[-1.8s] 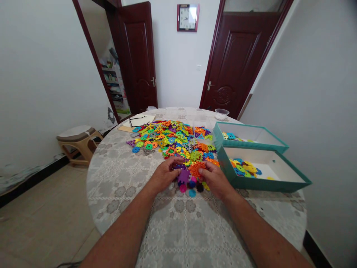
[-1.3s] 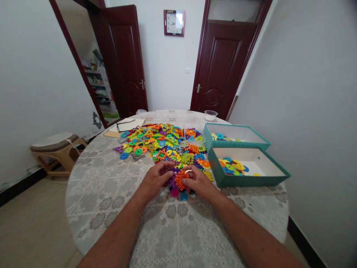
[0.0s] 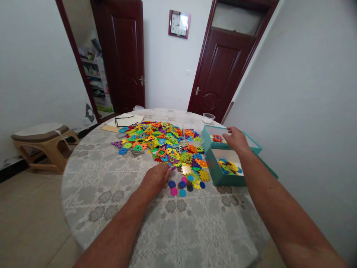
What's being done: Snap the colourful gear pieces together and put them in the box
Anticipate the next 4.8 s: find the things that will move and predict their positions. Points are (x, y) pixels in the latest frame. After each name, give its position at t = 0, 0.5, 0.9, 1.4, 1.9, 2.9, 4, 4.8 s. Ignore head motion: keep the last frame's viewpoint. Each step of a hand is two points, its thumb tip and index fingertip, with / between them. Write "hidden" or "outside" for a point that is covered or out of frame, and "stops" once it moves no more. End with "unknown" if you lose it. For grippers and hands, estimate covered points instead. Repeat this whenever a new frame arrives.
large yellow gear piece: (204, 176) (190, 174) (181, 172) (183, 179) (180, 183) (187, 173) (174, 171) (172, 174)
left hand: (171, 170)/(171, 175) (167, 167)/(167, 173) (167, 177)/(169, 174) (168, 177)/(170, 176) (171, 179)/(173, 176) (172, 174)/(172, 166) (173, 172)/(174, 161) (169, 178)/(173, 171)
right hand: (225, 134)/(227, 129) (190, 178)/(193, 166) (183, 185)/(177, 172) (184, 183)/(182, 173) (181, 189)/(175, 175) (188, 179)/(186, 169) (181, 182)/(178, 168) (189, 177)/(188, 179)

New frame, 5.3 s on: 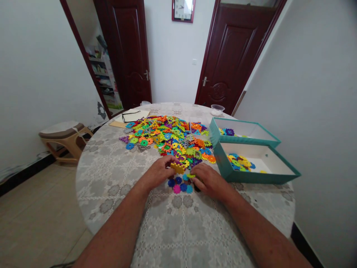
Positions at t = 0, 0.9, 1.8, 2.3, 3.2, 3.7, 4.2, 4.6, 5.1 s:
large purple gear piece: (175, 165) (180, 173) (183, 176) (184, 176) (188, 195) hidden hidden hidden hidden
large yellow gear piece: (177, 169) (180, 176) (183, 179) (184, 179) (181, 185) (181, 185) (187, 197) (186, 192) (193, 178)
lime green gear piece: (191, 176) (183, 170) (184, 172) (186, 170) (185, 172) (191, 195) (189, 190) (187, 183) (192, 169)
left hand: (174, 173)/(179, 165) (174, 178)/(182, 173) (177, 179)/(184, 174) (178, 179)/(184, 172) (178, 177)/(186, 168) (175, 178)/(187, 172) (182, 185)/(187, 183) (181, 177)/(184, 176) (170, 164)/(173, 163)
right hand: (193, 178)/(191, 178) (200, 170)/(195, 169) (201, 161)/(199, 167) (194, 166)/(193, 167) (186, 176)/(183, 173) (196, 201)/(188, 194) (195, 198)/(186, 188) (190, 194)/(179, 174) (199, 179)/(193, 168)

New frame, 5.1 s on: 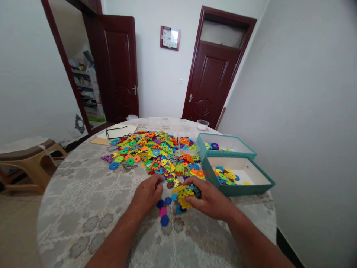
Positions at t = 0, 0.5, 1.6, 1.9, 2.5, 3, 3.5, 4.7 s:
large yellow gear piece: (185, 198) (213, 144) hidden hidden hidden hidden hidden hidden
small yellow gear: hidden (194, 199) (193, 201) (193, 202) (191, 205) (189, 206) (183, 212) (191, 202)
small dark blue disc: (165, 220) (165, 220) (165, 220) (165, 220) (161, 204) (157, 204) (150, 206) (161, 203)
left hand: (160, 185)/(163, 183) (157, 186)/(161, 185) (162, 200)/(164, 196) (165, 210)/(167, 196) (165, 212)/(168, 200) (161, 208)/(167, 194) (153, 198)/(163, 191) (166, 211)/(163, 207)
right hand: (190, 199)/(184, 188) (220, 139)/(220, 133) (197, 202)/(197, 200) (197, 203)/(195, 200) (193, 209)/(188, 204) (191, 209)/(189, 207) (183, 217)/(178, 212) (194, 208)/(190, 205)

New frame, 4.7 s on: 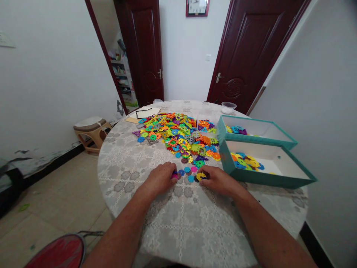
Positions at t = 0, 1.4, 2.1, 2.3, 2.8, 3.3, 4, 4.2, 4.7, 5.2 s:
small yellow gear: (201, 176) (201, 172) (237, 158) hidden hidden hidden hidden hidden hidden hidden
small dark blue disc: (174, 172) (173, 178) (169, 179) (168, 176) (177, 177) (179, 179) (177, 175) (178, 175) (177, 174) (180, 173)
small pink disc: (194, 169) (194, 169) (194, 169) (194, 169) (195, 171) (194, 178) (190, 172) (190, 174) (190, 175) (187, 173)
small light blue disc: (191, 179) (191, 179) (191, 179) (191, 179) (191, 179) (190, 178) (186, 170) (186, 171) (189, 172) hidden
left hand: (177, 178)/(176, 175) (185, 180)/(181, 176) (170, 182)/(174, 172) (170, 179)/(174, 169) (180, 181)/(183, 174) (182, 184)/(181, 178) (178, 180)/(180, 176) (177, 180)/(181, 175) (176, 179)/(179, 177) (180, 178)/(183, 170)
right hand: (203, 182)/(200, 179) (194, 172)/(191, 171) (231, 152)/(226, 149) (196, 172)/(190, 167) (196, 172)/(195, 170) (193, 182)/(193, 182) (188, 175)/(185, 166) (188, 174)/(187, 170) (188, 176)/(190, 176) (185, 175)/(183, 175)

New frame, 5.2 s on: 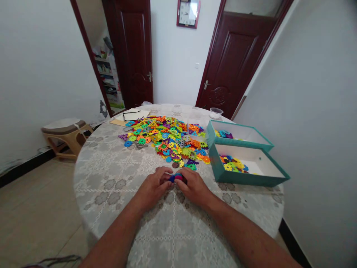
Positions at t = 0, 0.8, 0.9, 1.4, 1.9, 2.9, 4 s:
small dark blue disc: (172, 179) (181, 174) (190, 168) (232, 151) hidden hidden hidden
small pink disc: (178, 178) (183, 175) (193, 167) (236, 149) hidden hidden hidden
green gear: (191, 167) (191, 167) (191, 167) (191, 167) (189, 170) (190, 167) (183, 180)
left hand: (171, 184)/(174, 175) (157, 172)/(161, 168) (154, 173)/(158, 166) (165, 179)/(167, 176) (167, 182)/(173, 176) (171, 183)/(170, 184) (171, 183)/(167, 186)
right hand: (177, 180)/(175, 180) (180, 175)/(181, 178) (189, 169)/(190, 171) (232, 149)/(234, 150) (188, 173)/(184, 169) (180, 180)/(174, 177) (184, 187)/(184, 178)

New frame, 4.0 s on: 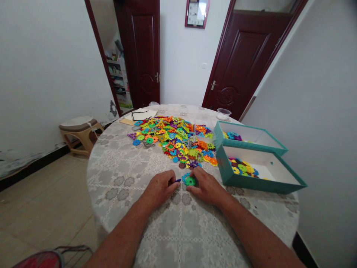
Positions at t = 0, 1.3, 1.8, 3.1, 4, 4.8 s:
small blue gear disc: (178, 181) (213, 162) hidden hidden hidden hidden
green gear: (190, 181) (216, 164) hidden hidden hidden hidden
blue square frame piece: (187, 179) (186, 174) (186, 179) (177, 179) (177, 176) (231, 130)
purple triangle piece: (195, 165) (195, 165) (195, 165) (186, 180) (182, 163) hidden
left hand: (178, 184)/(173, 186) (182, 184)/(179, 184) (183, 191)/(186, 183) (178, 184)/(185, 169) (176, 182)/(178, 159) (176, 178)/(180, 170)
right hand: (190, 188)/(191, 179) (212, 166)/(207, 161) (207, 169)/(199, 160) (190, 179)/(185, 176) (186, 163)/(183, 162) (234, 131)/(233, 122)

